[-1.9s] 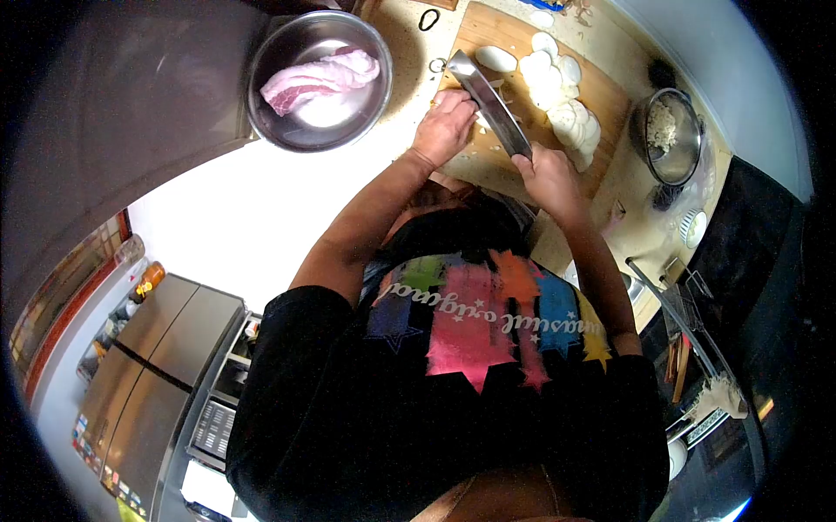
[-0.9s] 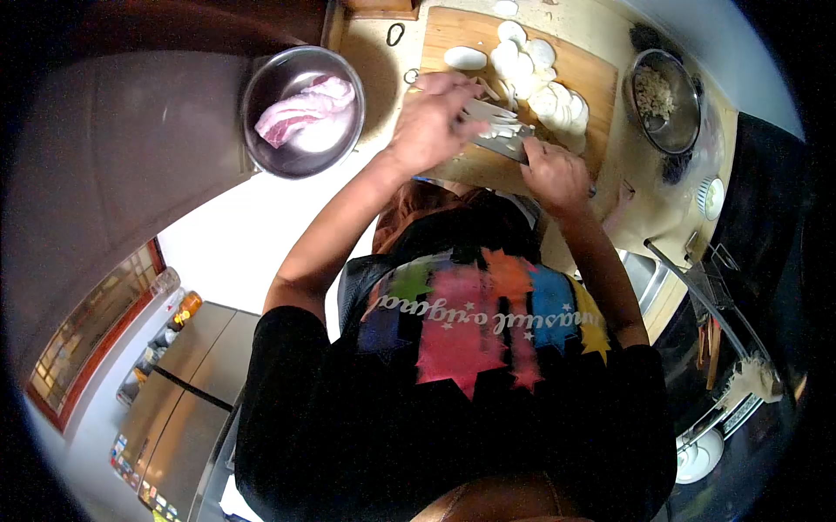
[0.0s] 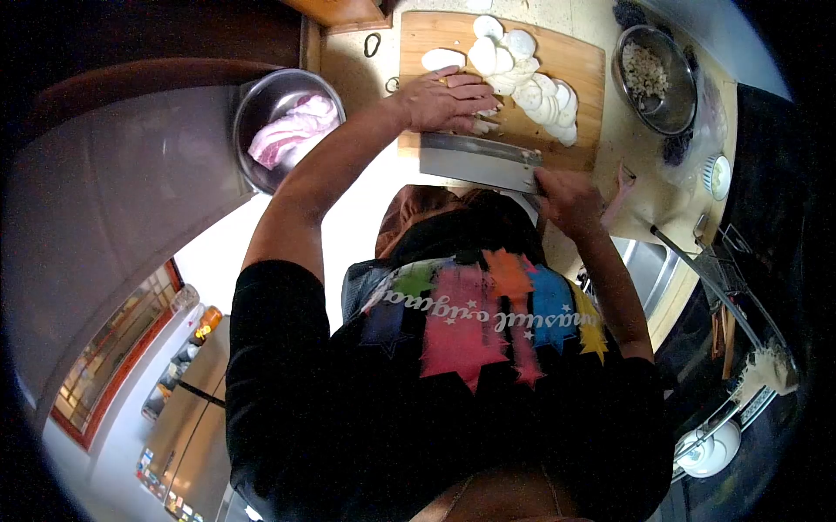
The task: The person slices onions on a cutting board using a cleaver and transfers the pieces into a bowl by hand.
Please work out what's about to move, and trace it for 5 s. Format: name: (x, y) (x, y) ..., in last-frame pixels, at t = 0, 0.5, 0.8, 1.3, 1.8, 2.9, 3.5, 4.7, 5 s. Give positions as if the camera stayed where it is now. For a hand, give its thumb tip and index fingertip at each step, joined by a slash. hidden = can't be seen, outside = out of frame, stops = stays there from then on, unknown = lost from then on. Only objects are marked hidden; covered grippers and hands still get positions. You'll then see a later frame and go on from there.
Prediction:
steel cleaver: (483, 162) (525, 125) (519, 123) (499, 114) (487, 113) (462, 104) (459, 100) (444, 107) (443, 102)
bunch of cut white onion pieces: (486, 119) (483, 112) (479, 112) (475, 114) (470, 117) (458, 125) (454, 127) (454, 113) (458, 111)
left hand: (469, 125)/(495, 102) (483, 131)/(478, 92) (484, 130)/(473, 92) (480, 133)/(469, 96) (478, 126)/(465, 99) (460, 126)/(458, 112) (457, 131)/(451, 113) (444, 141)/(437, 123) (442, 142)/(438, 124)
right hand: (545, 194)/(540, 172) (553, 179)/(558, 175) (543, 175)/(552, 176) (525, 162)/(535, 162) (514, 161)/(528, 163) (489, 152)/(504, 152) (482, 149)/(497, 148) (470, 156)/(487, 154) (464, 149)/(479, 147)

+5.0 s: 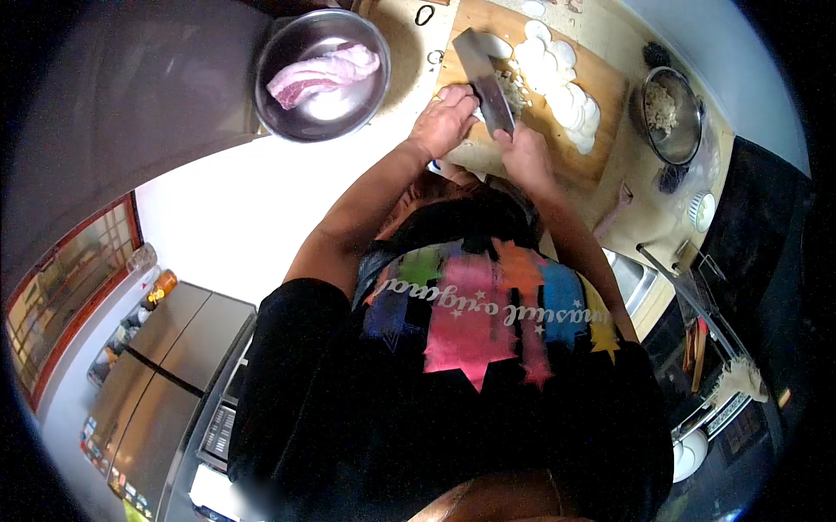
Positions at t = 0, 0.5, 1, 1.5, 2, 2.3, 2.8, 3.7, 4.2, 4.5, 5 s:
steel cleaver: (486, 85) (477, 83) (474, 87) (488, 95) (506, 122) (520, 149) (556, 166) (523, 135) (637, 155) (668, 159) (688, 180)
bunch of cut white onion pieces: (507, 94) (507, 95) (505, 94) (511, 84) (511, 84) (527, 101) (525, 100) (542, 101) (684, 122) (711, 121) hidden
left hand: (474, 122)/(476, 104) (469, 123)/(469, 108) (463, 122)/(461, 115) (459, 105)/(456, 94) (542, 167)/(552, 125) (527, 103)/(533, 74) (520, 100)/(525, 68) (540, 117)/(534, 82) (663, 158)/(678, 128) (698, 143)/(702, 127) (690, 119)/(688, 111)
right hand: (497, 133)/(509, 135) (491, 133)/(503, 137) (486, 135)/(497, 137) (527, 150)/(535, 138) (544, 170)/(551, 163) (558, 204)/(568, 194) (555, 215)/(551, 222) (510, 165)/(503, 179) (624, 171)/(616, 178) (660, 176)/(653, 183) (675, 203)/(666, 208)

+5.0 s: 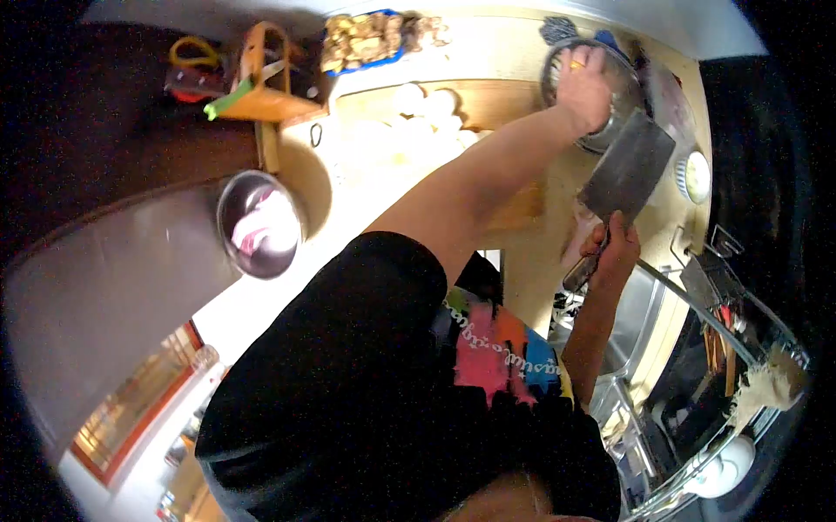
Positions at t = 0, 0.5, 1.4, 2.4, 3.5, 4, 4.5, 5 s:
steel cleaver: (627, 170) (521, 166) (500, 168) (435, 188) (429, 181) (394, 174) (388, 172) (386, 173)
oval white onion slices: (379, 136) (381, 139) (400, 117) (396, 181) (397, 184) (404, 185) stops
left hand: (608, 89)/(604, 80) (377, 136)/(375, 116) (403, 137)/(404, 123) (388, 200)/(371, 175) (387, 205)/(377, 181) (399, 202)/(395, 186) (397, 201)/(392, 186) (393, 199)/(390, 186)
right hand: (617, 208)/(610, 217) (529, 215)/(527, 228) (511, 219)/(510, 233) (465, 231)/(481, 233) (462, 222)/(470, 212) (434, 209)/(445, 205) (424, 210)/(437, 205) (421, 206)/(435, 203)

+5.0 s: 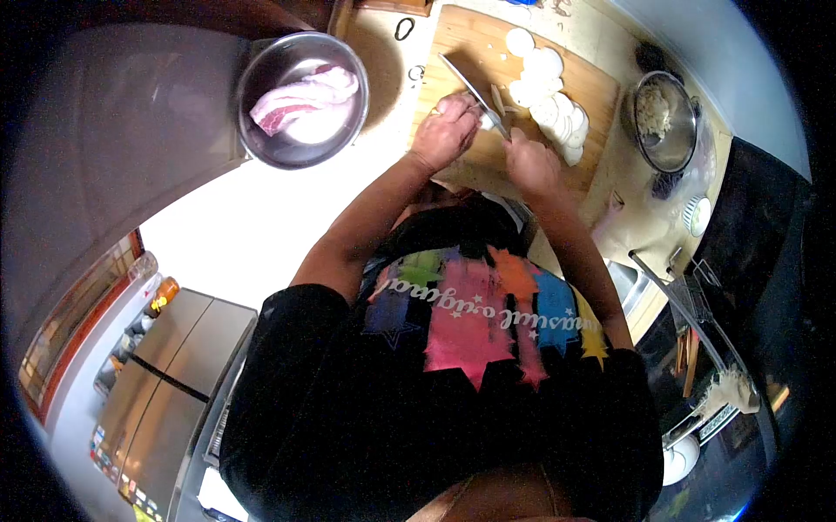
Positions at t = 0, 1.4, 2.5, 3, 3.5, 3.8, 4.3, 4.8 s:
steel cleaver: (477, 97) (481, 98) (493, 140) (477, 147) (553, 161) (538, 152) (536, 161) (534, 144)
oval white onion slices: (489, 115) (494, 115) (513, 127) (510, 118) (502, 119) (497, 111) (494, 111) (489, 106)
left hand: (478, 124)/(480, 111) (476, 125)/(481, 114) (505, 134)/(516, 115) (494, 124)/(515, 113) (485, 133)/(512, 104) (496, 123)/(487, 88) (505, 132)/(477, 86) (495, 126)/(473, 86)
right hand: (504, 142)/(516, 145) (509, 147)/(520, 144) (523, 163)/(529, 163) (519, 188)/(529, 180) (568, 219)/(572, 220) (551, 205)/(556, 206) (547, 215)/(550, 216) (548, 197)/(554, 201)

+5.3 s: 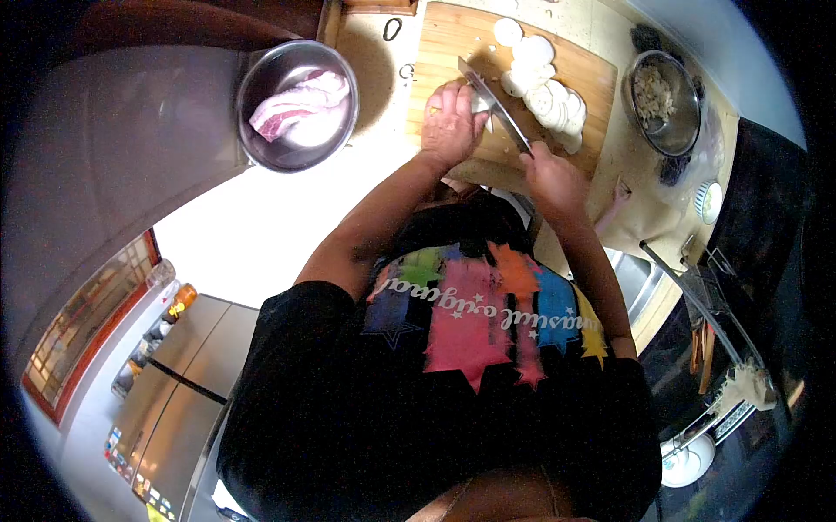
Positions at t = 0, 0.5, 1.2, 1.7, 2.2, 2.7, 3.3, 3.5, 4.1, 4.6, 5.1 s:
steel cleaver: (496, 107) (487, 98) (466, 89) (460, 88) (455, 90) (448, 93) (444, 93) (477, 78) (473, 115) (488, 154) (533, 161)
oval white onion slices: (481, 103) (479, 105) (473, 112) (473, 107) (475, 102) (471, 98) (469, 97) (473, 96) (473, 96) (489, 104) (493, 118)
left hand: (488, 119)/(467, 83) (484, 116)/(466, 88) (473, 120)/(462, 97) (465, 119)/(460, 103) (456, 124)/(456, 107) (448, 127)/(450, 111) (443, 129)/(446, 120) (445, 121)/(446, 107) (507, 161)/(518, 122) (488, 90)/(493, 62) (499, 115)/(493, 72)
right hand: (524, 158)/(538, 159) (516, 147)/(528, 150) (491, 138)/(504, 135) (485, 136)/(498, 135) (477, 138)/(491, 136) (472, 140)/(486, 136) (468, 141)/(481, 138) (504, 131)/(514, 133) (522, 165)/(529, 156) (527, 207)/(536, 200) (527, 204)/(520, 217)

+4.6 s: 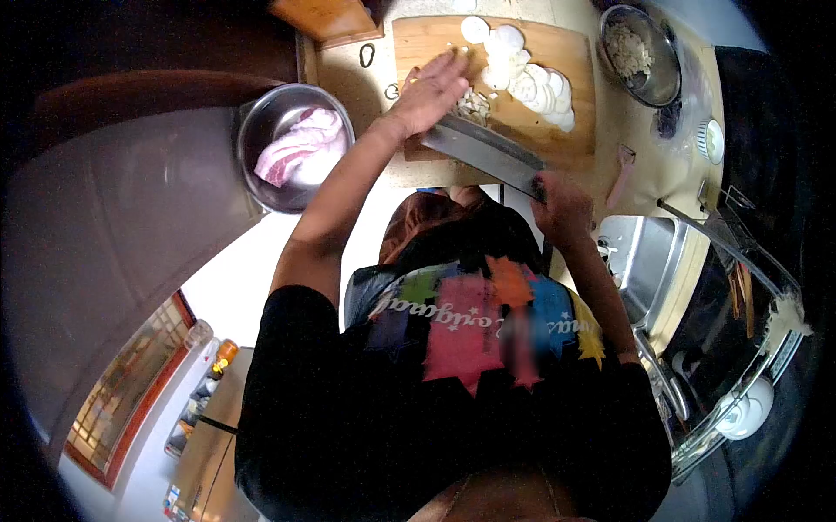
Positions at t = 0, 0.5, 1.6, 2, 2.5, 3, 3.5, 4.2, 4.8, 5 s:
steel cleaver: (485, 153) (531, 149) (624, 96) (663, 122) (671, 104) (640, 90) (620, 88) (605, 96) (597, 93) (598, 92)
oval white onion slices: (473, 104) (480, 117) (642, 59) (659, 60) hidden hidden hidden hidden hidden hidden
left hand: (468, 91)/(466, 63) (486, 113)/(468, 72) (656, 113)/(655, 70) (684, 75)/(674, 47) (635, 32)/(638, 27) (462, 13)/(460, 11) (463, 13)/(455, 12) (473, 24)/(463, 27) (471, 28)/(449, 28) (476, 27)/(456, 29)
right hand: (536, 194)/(542, 185) (536, 192)/(532, 207) (624, 130)/(617, 139) (662, 156)/(655, 166) (668, 141)/(661, 150) (642, 133)/(637, 144) (624, 131)/(622, 144) (612, 139)/(609, 143) (604, 136)/(604, 146) (605, 133)/(604, 145)

